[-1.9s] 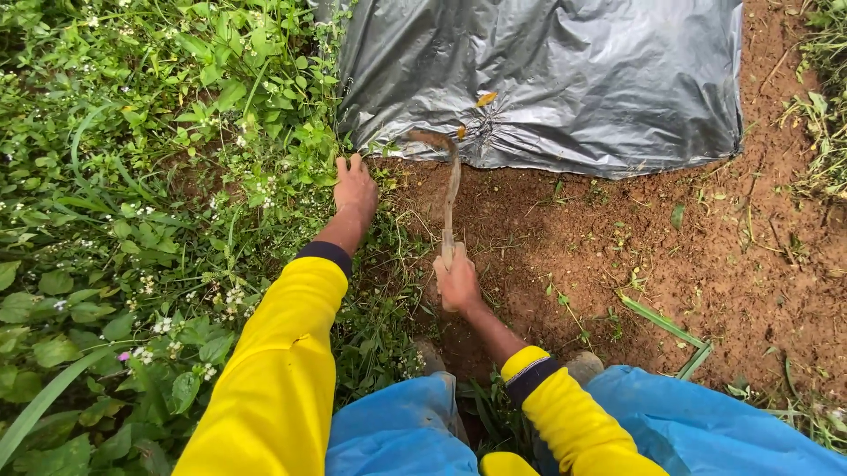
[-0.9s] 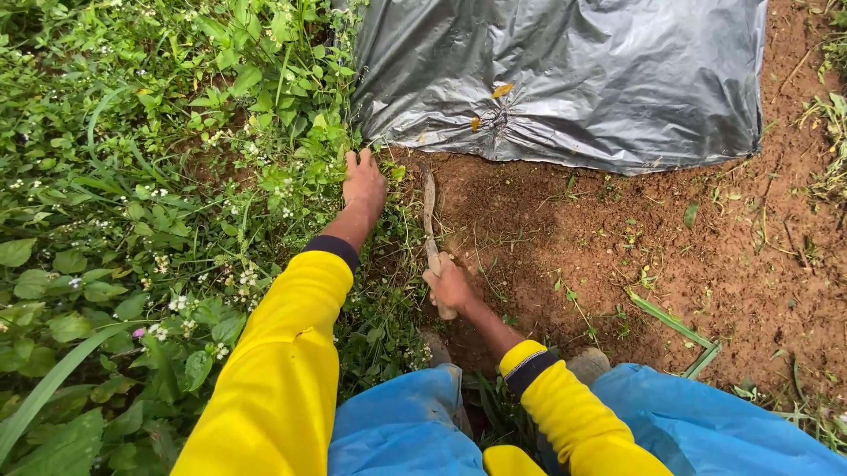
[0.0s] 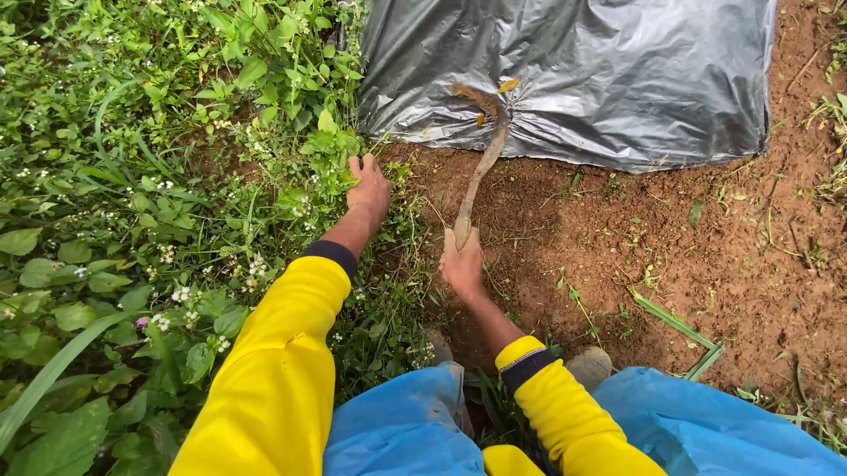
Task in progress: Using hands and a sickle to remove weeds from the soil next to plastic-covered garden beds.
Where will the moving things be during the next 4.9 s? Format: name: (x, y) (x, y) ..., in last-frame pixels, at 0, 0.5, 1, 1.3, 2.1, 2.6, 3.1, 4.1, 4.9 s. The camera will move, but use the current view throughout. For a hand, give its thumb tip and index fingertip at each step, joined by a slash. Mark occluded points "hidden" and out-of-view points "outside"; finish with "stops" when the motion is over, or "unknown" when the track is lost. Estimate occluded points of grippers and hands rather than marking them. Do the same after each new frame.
curved sickle with wooden handle: (487, 161) (439, 193) (423, 218) (516, 172) (420, 236) (419, 240) (410, 245) (407, 249) (423, 215)
left hand: (378, 194)/(373, 182) (376, 207)/(376, 202) (387, 204)/(377, 202) (387, 211)/(376, 211) (388, 216)/(377, 218) (386, 219)/(378, 215) (406, 183)/(419, 155) (362, 217)/(372, 192) (355, 222)/(362, 198)
right hand: (450, 231)/(451, 239) (434, 256)/(438, 260) (425, 276)/(428, 277) (455, 227)/(458, 230) (420, 294)/(423, 291) (423, 296)/(424, 293) (406, 301)/(407, 296) (397, 312)/(400, 308) (446, 269)/(453, 258)

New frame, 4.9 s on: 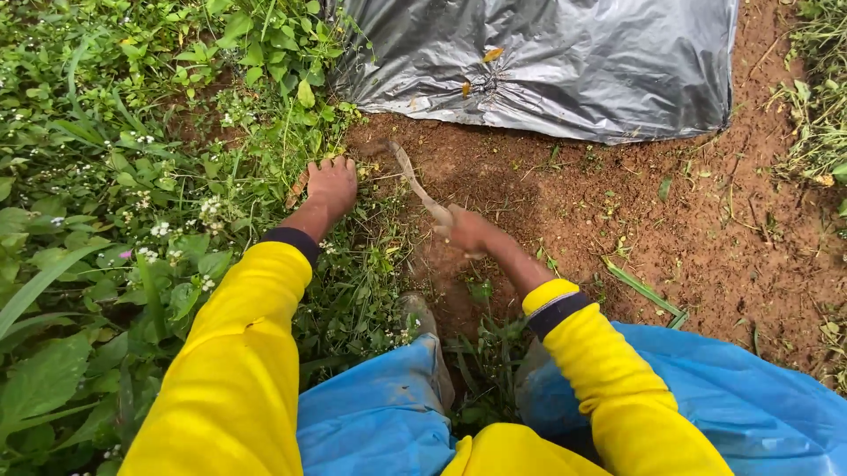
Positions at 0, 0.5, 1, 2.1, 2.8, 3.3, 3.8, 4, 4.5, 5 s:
curved sickle with wooden handle: (413, 182) (447, 112) (455, 83) (446, 118) (440, 75) (416, 151) (412, 180) (411, 121) (420, 180) (426, 128)
left hand: (345, 189)/(351, 166) (383, 191)/(341, 156) (374, 198)/(334, 176) (369, 225)/(348, 213) (369, 233)/(355, 227) (378, 243)/(361, 230) (379, 244)/(366, 234) (381, 250)/(367, 237) (396, 246)/(370, 235) (375, 182)/(356, 196)
right hand: (435, 235)/(442, 225) (488, 168)/(496, 162) (454, 162)/(462, 164) (460, 189)/(466, 188) (448, 156)/(452, 153) (451, 208)/(454, 201) (438, 234)/(439, 230) (436, 191)/(441, 184) (456, 229)/(458, 225) (455, 195)/(459, 189)

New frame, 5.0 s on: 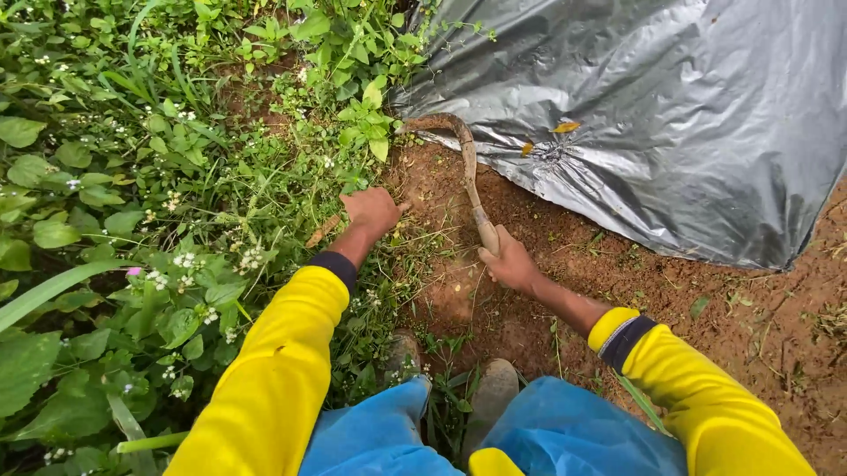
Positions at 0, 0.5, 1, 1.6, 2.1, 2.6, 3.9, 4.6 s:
curved sickle with wooden handle: (470, 175) (456, 194) (455, 207) (444, 224) (449, 239) (468, 177) (425, 242) (431, 254)
left hand: (403, 207)/(379, 214) (390, 200)/(379, 208) (382, 204)/(376, 199) (391, 217)/(379, 215) (388, 228)/(381, 234) (383, 239)/(368, 243) (388, 261)/(371, 262) (402, 276)/(389, 258)
right hand: (478, 252)/(484, 246) (474, 262)/(481, 260) (475, 268)/(482, 264) (465, 288)/(468, 283) (471, 305)/(471, 296) (462, 257)/(468, 244) (454, 306)/(457, 299) (467, 316)/(467, 311)

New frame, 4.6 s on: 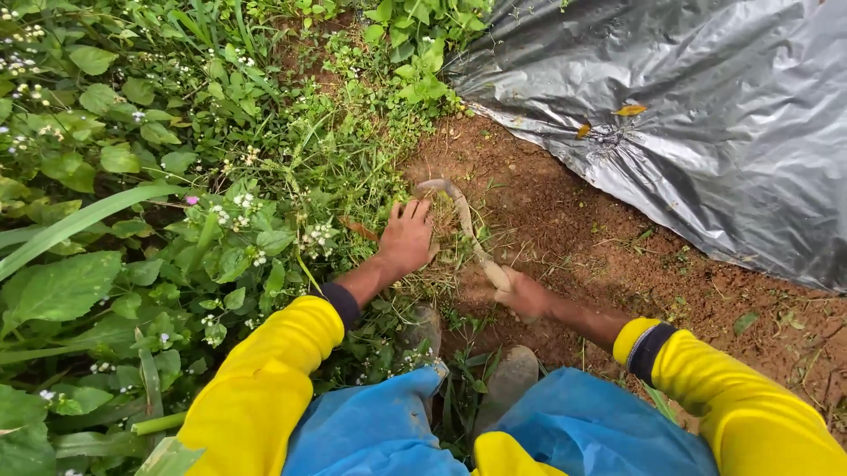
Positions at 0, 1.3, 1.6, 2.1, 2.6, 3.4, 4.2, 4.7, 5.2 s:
curved sickle with wooden handle: (467, 227) (480, 259) (502, 212) (489, 254) (535, 171) (549, 201) (562, 210) (550, 207) (551, 186)
left hand: (436, 245)/(424, 227) (429, 246)/(413, 228) (428, 248)/(414, 233) (431, 261)/(418, 266) (443, 281)/(438, 259) (432, 302)/(446, 244) (452, 249)/(486, 245) (413, 246)/(415, 239) (430, 206)/(412, 183)
right hand: (497, 294)/(497, 289) (512, 323)/(512, 311) (520, 280)/(528, 267) (520, 315)/(527, 287) (527, 247)/(534, 242) (544, 276)/(550, 267) (581, 289)/(592, 280) (568, 282)/(579, 273) (566, 259)/(573, 250)

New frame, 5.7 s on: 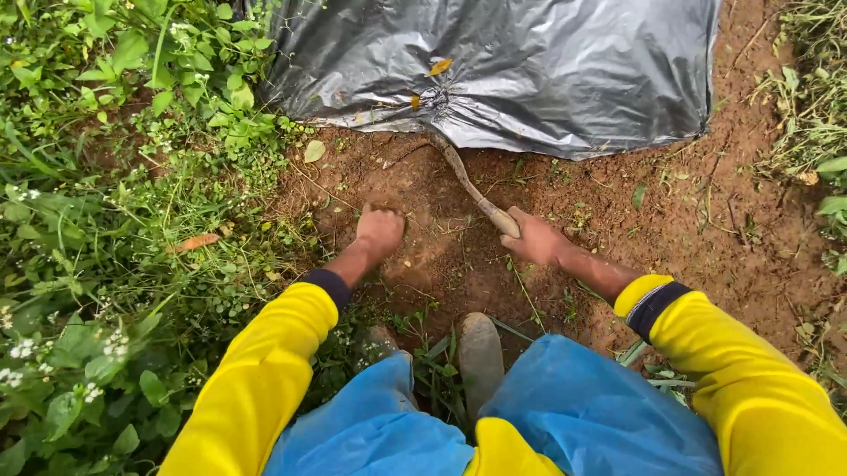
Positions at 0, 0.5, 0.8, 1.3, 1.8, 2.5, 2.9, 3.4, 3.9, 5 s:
curved sickle with wooden handle: (463, 175) (424, 167) (355, 167) (309, 186) (317, 192) (318, 130) (311, 177) (340, 216) (332, 236) (346, 242)
bunch of cut weeds: hidden hidden (270, 255) (277, 281) (297, 289) (297, 289) (297, 286) (295, 287) stops
left hand: (398, 230)/(394, 232) (322, 219)/(321, 224) (261, 235)/(223, 217) (286, 263)/(262, 262) (303, 273)/(282, 267) (306, 274)/(286, 266) (306, 273)/(284, 266) (306, 273)/(284, 266) (304, 272)/(283, 265) (296, 260)/(273, 226)
right hand: (500, 248)/(507, 234) (465, 232)/(471, 218) (394, 228)/(401, 214) (357, 235)/(364, 230) (366, 249)/(370, 237) (342, 208)/(346, 198) (360, 239)/(361, 231) (383, 269)/(387, 246) (383, 291)/(382, 264) (402, 290)/(402, 277)

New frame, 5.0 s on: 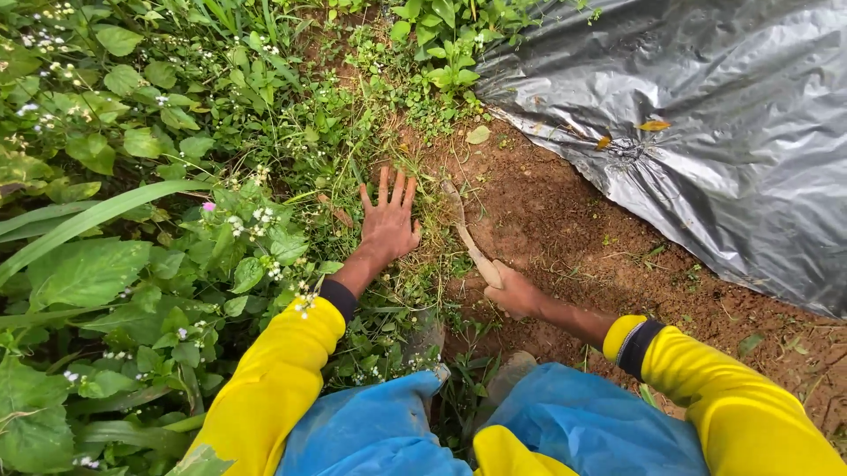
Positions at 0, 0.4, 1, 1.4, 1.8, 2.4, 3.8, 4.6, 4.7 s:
curved sickle with wooden handle: (461, 227) (487, 192) (461, 229) (512, 145) (480, 223) (473, 241) (550, 206) (673, 166) (712, 175)
bunch of cut weeds: (401, 235) (404, 235) (408, 237) (412, 241) (415, 248) (413, 256) (429, 260) (526, 218) (556, 228)
left hand: (418, 219)/(415, 180) (415, 227)/(415, 201) (420, 228)/(418, 188) (428, 240)/(417, 204) (432, 246)/(420, 215) (432, 254)/(419, 225) (426, 282)/(459, 237) (527, 257)/(577, 230) (562, 277)/(602, 258)
right hand: (486, 298)/(490, 286) (494, 268)/(501, 255) (483, 294)/(488, 267) (487, 238)/(495, 226) (502, 288)/(508, 273) (503, 305)/(505, 289) (561, 288)/(571, 275) (634, 284)/(651, 277) (658, 294)/(678, 288)

